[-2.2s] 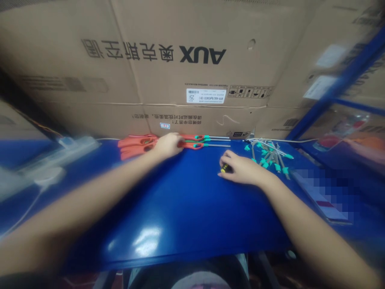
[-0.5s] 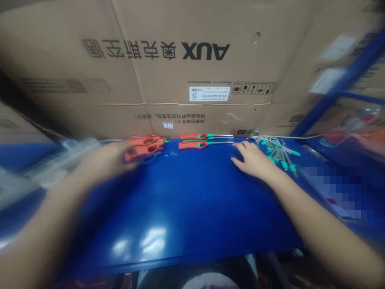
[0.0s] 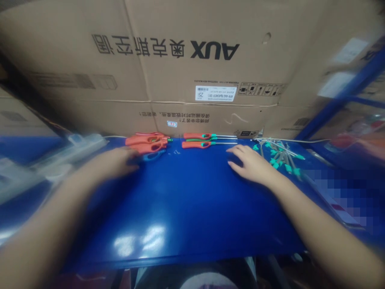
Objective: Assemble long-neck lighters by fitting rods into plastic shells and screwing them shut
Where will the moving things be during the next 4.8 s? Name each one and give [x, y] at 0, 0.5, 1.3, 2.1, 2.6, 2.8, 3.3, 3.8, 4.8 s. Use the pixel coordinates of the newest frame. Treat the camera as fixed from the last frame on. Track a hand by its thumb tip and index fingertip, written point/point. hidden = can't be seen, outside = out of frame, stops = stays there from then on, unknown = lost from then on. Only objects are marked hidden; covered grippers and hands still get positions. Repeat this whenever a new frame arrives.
blue lighter shell cover half: [149, 157] [147, 170] [195, 181] [195, 181] [196, 181] [196, 180] [200, 176] stops
blue lighter shell base half: [149, 159] [147, 172] [197, 187] [202, 198] [200, 195] [200, 194] [201, 192] [200, 189] [200, 189]
left hand: [135, 165]/[139, 159] [127, 178]/[129, 172] [188, 190]/[192, 177] [191, 190]/[196, 178] [183, 193]/[196, 188] [181, 191]/[195, 187] [177, 190]/[190, 187] [187, 199]/[194, 189] [185, 194]/[193, 186]
right hand: [230, 162]/[226, 153] [228, 165]/[225, 161] [211, 182]/[214, 185] [215, 190]/[221, 189] [212, 191]/[214, 188] [210, 189]/[210, 184] [241, 154]/[247, 158] [258, 157]/[256, 151] [265, 147]/[268, 143]

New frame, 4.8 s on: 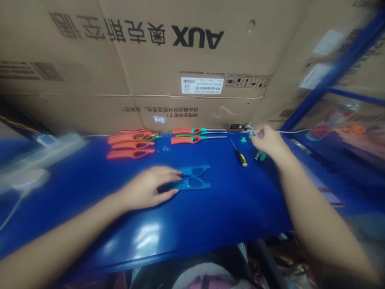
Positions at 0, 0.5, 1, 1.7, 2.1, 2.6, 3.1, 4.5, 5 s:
blue lighter shell base half: [189, 184] [189, 184] [189, 184] [189, 184] [189, 184] [189, 184] [189, 184] [181, 185] [182, 185]
metal lighter rod with wires: [255, 133] [258, 138] [255, 130] [206, 170] [202, 174] [203, 177] [204, 182] stops
left hand: [176, 191]/[183, 182] [176, 191]/[183, 182] [176, 191]/[184, 182] [177, 186]/[178, 167] [176, 183]/[179, 179] [177, 180]/[177, 183] [175, 180]/[179, 175] [172, 185]/[179, 180] [172, 186]/[179, 183]
right hand: [253, 139]/[256, 135] [254, 145]/[255, 141] [250, 131]/[254, 134] [200, 172]/[204, 175] [200, 177]/[193, 174] [199, 179]/[196, 180] [200, 186]/[196, 186] [199, 184]/[192, 185] [199, 185]/[193, 185]

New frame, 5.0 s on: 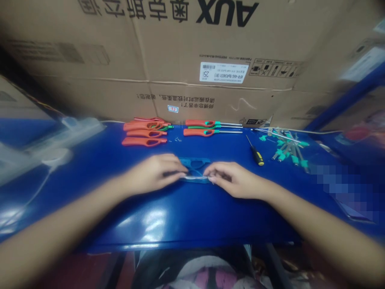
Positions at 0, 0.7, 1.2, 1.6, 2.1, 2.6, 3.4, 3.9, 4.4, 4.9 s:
metal lighter rod with wires: [217, 177] [215, 181] [213, 184] [213, 184] [213, 181] [213, 181] [214, 180] stops
right hand: [210, 179]/[204, 179] [212, 183]/[205, 182] [211, 188]/[204, 186] [210, 188]/[206, 186] [209, 181]/[206, 181] [208, 180]/[205, 182] [211, 180]/[212, 186] [213, 180]/[216, 185] [210, 182]/[203, 176] [207, 178]/[206, 178]

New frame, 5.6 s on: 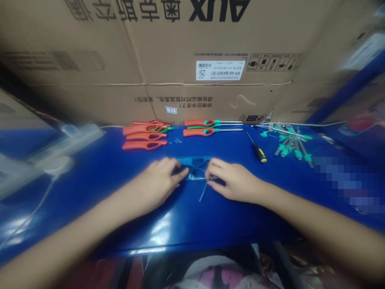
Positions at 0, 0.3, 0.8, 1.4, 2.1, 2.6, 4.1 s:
blue lighter shell base half: [195, 174] [195, 175] [200, 177] stops
metal lighter rod with wires: [217, 177] [217, 178] [229, 174] [230, 175] [229, 175] [229, 176] [227, 173]
left hand: [178, 182]/[190, 171] [187, 179]/[195, 172] [194, 184]/[203, 174] [194, 185]/[204, 177] [191, 186]/[206, 183] stops
right hand: [211, 183]/[208, 181] [210, 182]/[213, 182] [212, 175]/[210, 177] [212, 177]/[210, 180] [215, 183]/[212, 182] [216, 182]/[211, 184] [215, 179]/[209, 180]

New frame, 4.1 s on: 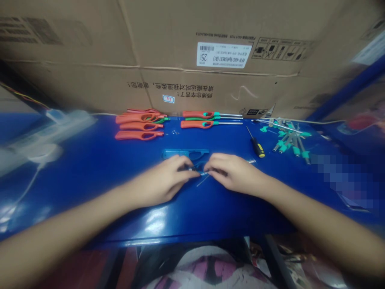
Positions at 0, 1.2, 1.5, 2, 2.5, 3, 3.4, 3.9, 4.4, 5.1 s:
metal lighter rod with wires: [224, 167] [225, 169] [226, 169] [227, 171] [228, 171] [228, 171] [228, 170] [227, 169] [227, 169] [235, 169]
right hand: [212, 172]/[205, 174] [211, 173]/[208, 176] [212, 171]/[208, 175] [211, 172]/[208, 177] [211, 173]/[209, 176] [211, 173]/[210, 178] [211, 172]/[210, 177] [212, 171]/[212, 174] [212, 172]/[213, 176] [243, 133]/[238, 133]

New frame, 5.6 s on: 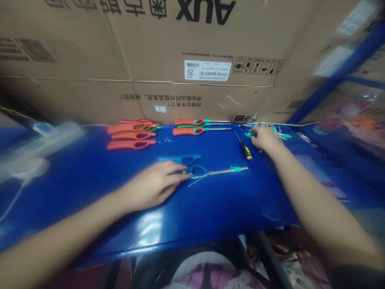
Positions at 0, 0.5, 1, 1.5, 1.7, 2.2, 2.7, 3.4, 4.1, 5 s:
blue lighter shell base half: [193, 173] [194, 173] [193, 173] [193, 173] [193, 172] [191, 175] [187, 177] [184, 180] [183, 180] [189, 178]
small green plastic trigger: [248, 135] [225, 140] [211, 160] [213, 162] [213, 160] [205, 164] [196, 173] [192, 177] [192, 177] [194, 180]
right hand: [251, 137]/[248, 133] [235, 136]/[233, 139] [211, 151]/[220, 159] [209, 159]/[210, 162] [210, 155]/[211, 152] [208, 167]/[211, 167] [202, 174]/[202, 177] [198, 180]/[201, 182] [199, 179]/[200, 183] [212, 164]/[205, 163]

